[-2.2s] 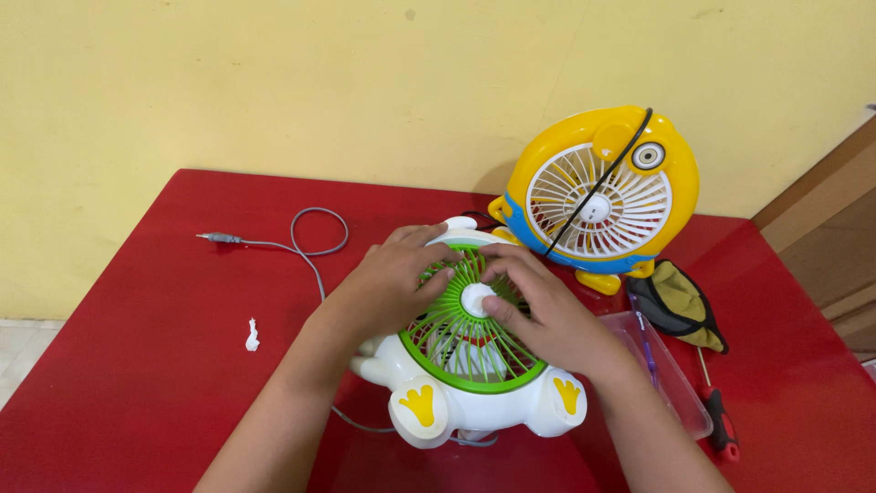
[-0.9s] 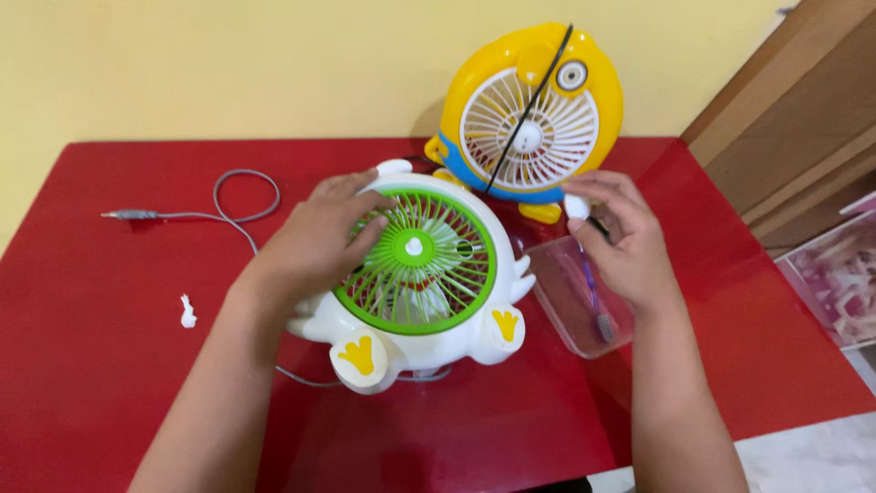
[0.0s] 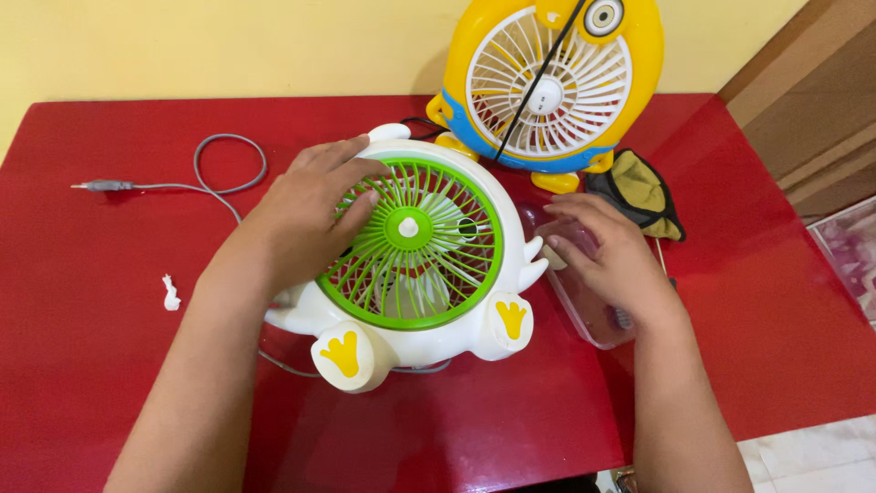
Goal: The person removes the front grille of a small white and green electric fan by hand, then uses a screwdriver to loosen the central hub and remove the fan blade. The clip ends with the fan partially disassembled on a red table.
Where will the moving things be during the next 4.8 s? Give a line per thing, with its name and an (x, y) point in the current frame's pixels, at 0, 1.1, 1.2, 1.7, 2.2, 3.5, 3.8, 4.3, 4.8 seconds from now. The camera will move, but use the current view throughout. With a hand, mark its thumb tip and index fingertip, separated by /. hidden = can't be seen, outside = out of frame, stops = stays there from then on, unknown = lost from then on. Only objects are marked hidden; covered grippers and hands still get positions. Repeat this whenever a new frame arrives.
red and black screwdriver: (661, 256) (661, 256) (661, 256) (661, 256) (661, 256) (729, 300) (686, 243) (466, 231) (478, 224)
small white hub cap: (553, 256) hidden hidden hidden hidden (544, 284) (544, 284) hidden hidden
left hand: (373, 201)/(382, 172) (385, 203)/(358, 188) (385, 201)/(356, 190) (383, 196)/(354, 181) (390, 208)/(355, 179) (378, 220)/(384, 197) (363, 248)/(372, 190) (356, 289)/(362, 185) (373, 278)/(374, 194)
right hand: (552, 243)/(550, 207) (491, 298)/(478, 271) (490, 298)/(477, 268) (489, 300)/(471, 252) (428, 315)/(406, 242) (739, 279)/(751, 257) (724, 266)/(734, 275) (508, 252)/(515, 250) (514, 260)/(509, 222)

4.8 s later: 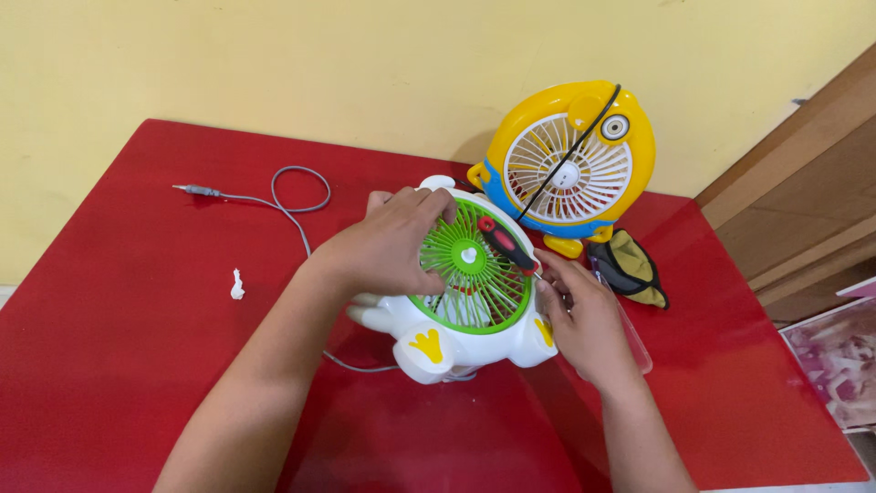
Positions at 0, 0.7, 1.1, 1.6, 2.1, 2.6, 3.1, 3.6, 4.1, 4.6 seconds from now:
red and black screwdriver: (519, 257) (510, 267) (511, 270) (508, 277) (512, 270) (547, 229) (536, 241) (523, 253) (562, 249) (537, 229)
left hand: (437, 288)/(446, 223) (433, 284)/(442, 227) (434, 285)/(426, 251) (451, 304)/(422, 270) (451, 302)/(417, 263) (453, 300)/(419, 258) (453, 292)/(420, 253) (459, 288)/(413, 250) (456, 286)/(420, 248) (453, 279)/(413, 235)
right hand: (542, 291)/(539, 261) (530, 282)/(530, 279) (530, 289)/(531, 287) (530, 298)/(534, 295) (533, 290)/(536, 278) (566, 260)/(568, 263) (557, 269)/(556, 267) (555, 270)/(557, 271) (547, 286)/(571, 286) (518, 293)/(558, 273)

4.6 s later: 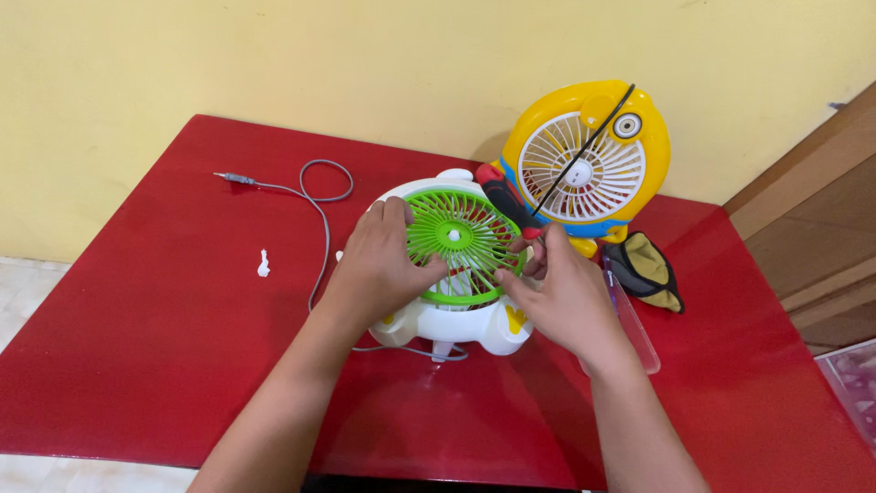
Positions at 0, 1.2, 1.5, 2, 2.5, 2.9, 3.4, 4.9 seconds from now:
green fan grille: (456, 244) (467, 228) (491, 232) (496, 246) (504, 247) (499, 249) (438, 211) (347, 197)
red and black screwdriver: (519, 216) (507, 209) (555, 218) (656, 279) (642, 318) (626, 317) stops
left hand: (440, 262)/(405, 219) (448, 256)/(412, 189) (471, 259)/(446, 212) (465, 260)/(446, 228) (472, 263)/(458, 229) (463, 262)/(450, 232) (392, 209)/(373, 204) (364, 221)/(362, 199)
right hand: (502, 278)/(541, 260) (500, 266)/(536, 236) (525, 275)/(550, 230) (661, 299)/(664, 311) (658, 333)/(669, 334) (538, 334)/(543, 277) (483, 313)/(534, 222) (633, 299)/(640, 272)

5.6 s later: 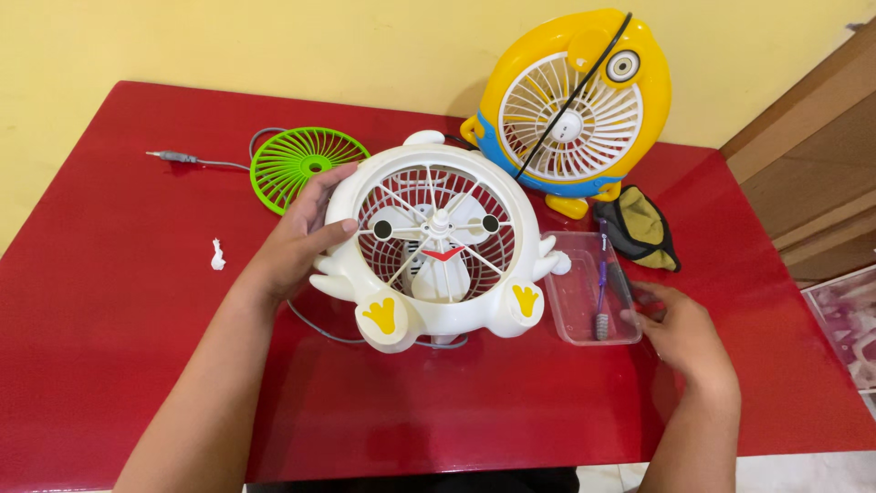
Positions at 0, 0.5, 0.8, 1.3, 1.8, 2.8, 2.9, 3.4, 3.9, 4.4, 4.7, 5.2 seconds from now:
red and black screwdriver: (649, 304) (683, 247) (601, 130) (464, 103) (445, 108) (439, 127) (432, 131) (391, 121) (387, 123) (381, 112) (402, 121) (413, 117)
left hand: (355, 227)/(355, 171) (360, 230)/(348, 143) (407, 188)/(425, 162) (423, 187)/(434, 169) (420, 190)/(439, 178) (433, 201)/(433, 194) (432, 202)/(436, 196) (433, 211)/(434, 208) (424, 209)/(432, 211) (430, 207)/(438, 205) (426, 215)/(445, 205) (422, 226)/(447, 222)
right hand: (625, 313)/(637, 284) (684, 278)/(706, 242) (619, 178)/(618, 123) (482, 153)/(498, 119) (473, 159)/(489, 124) (474, 188)/(515, 99) (465, 186)/(508, 118) (472, 159)/(478, 113) (457, 171)/(488, 107) (449, 191)/(482, 105) (471, 171)/(502, 101) (482, 156)/(505, 100)

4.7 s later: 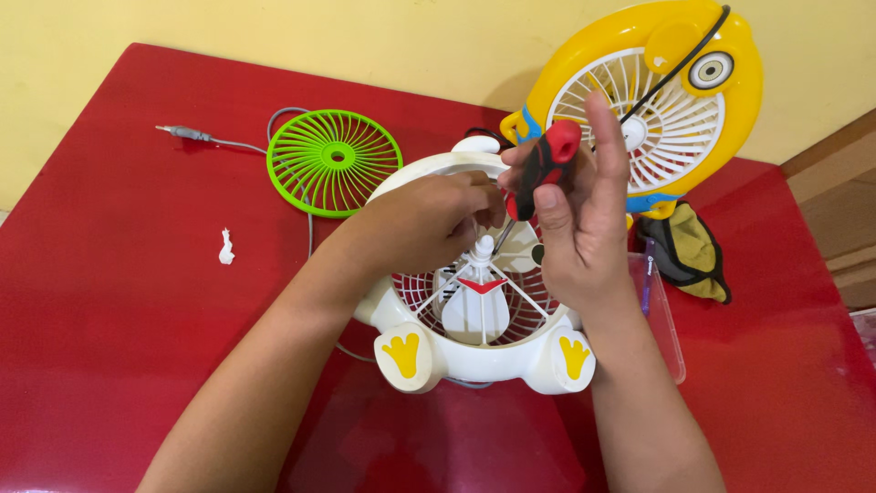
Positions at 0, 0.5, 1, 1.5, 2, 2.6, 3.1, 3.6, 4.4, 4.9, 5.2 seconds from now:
red and black screwdriver: (531, 188) (546, 185) (556, 189) (545, 181) (554, 180) (559, 191) (556, 190) (551, 186) (551, 183) (543, 185) (555, 180)
left hand: (473, 233)/(496, 225) (467, 245)/(496, 243) (468, 248)/(495, 246) (466, 249)/(493, 241) (465, 249)/(491, 243) (466, 252)/(490, 247) (478, 258)/(492, 244) stops
right hand: (544, 200)/(590, 117) (560, 184)/(594, 117) (553, 192)/(606, 132) (563, 180)/(589, 116) (536, 186)/(594, 123) (549, 190)/(600, 138) (558, 201)/(607, 140) (580, 183)/(610, 121) (573, 187)/(594, 118) (571, 180)/(585, 121) (542, 189)/(597, 120)

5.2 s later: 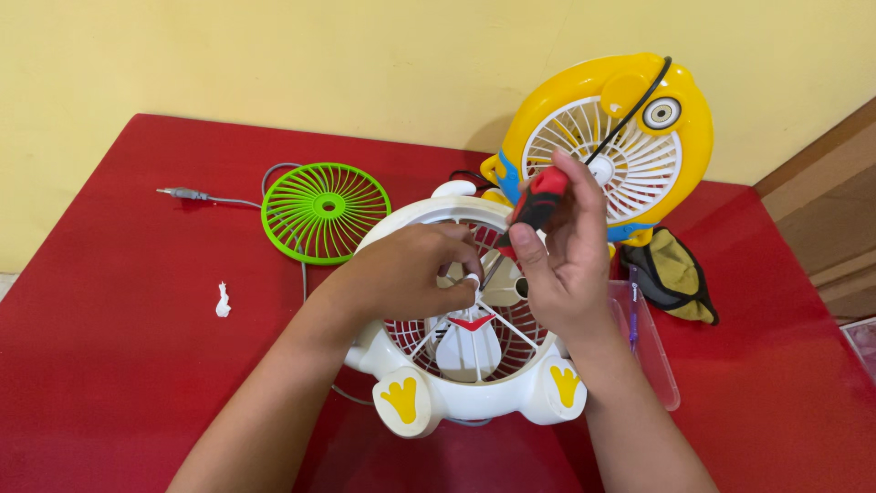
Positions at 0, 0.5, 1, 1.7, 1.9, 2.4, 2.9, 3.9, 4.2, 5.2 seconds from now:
right hand: (515, 228)/(558, 164) (513, 231)/(555, 165) (514, 237)/(546, 160) (523, 225)/(550, 153) (513, 237)/(556, 173) (546, 225)/(560, 172) (533, 226)/(566, 177) (526, 234)/(557, 172) (537, 231)/(559, 165) (535, 224)/(564, 152)

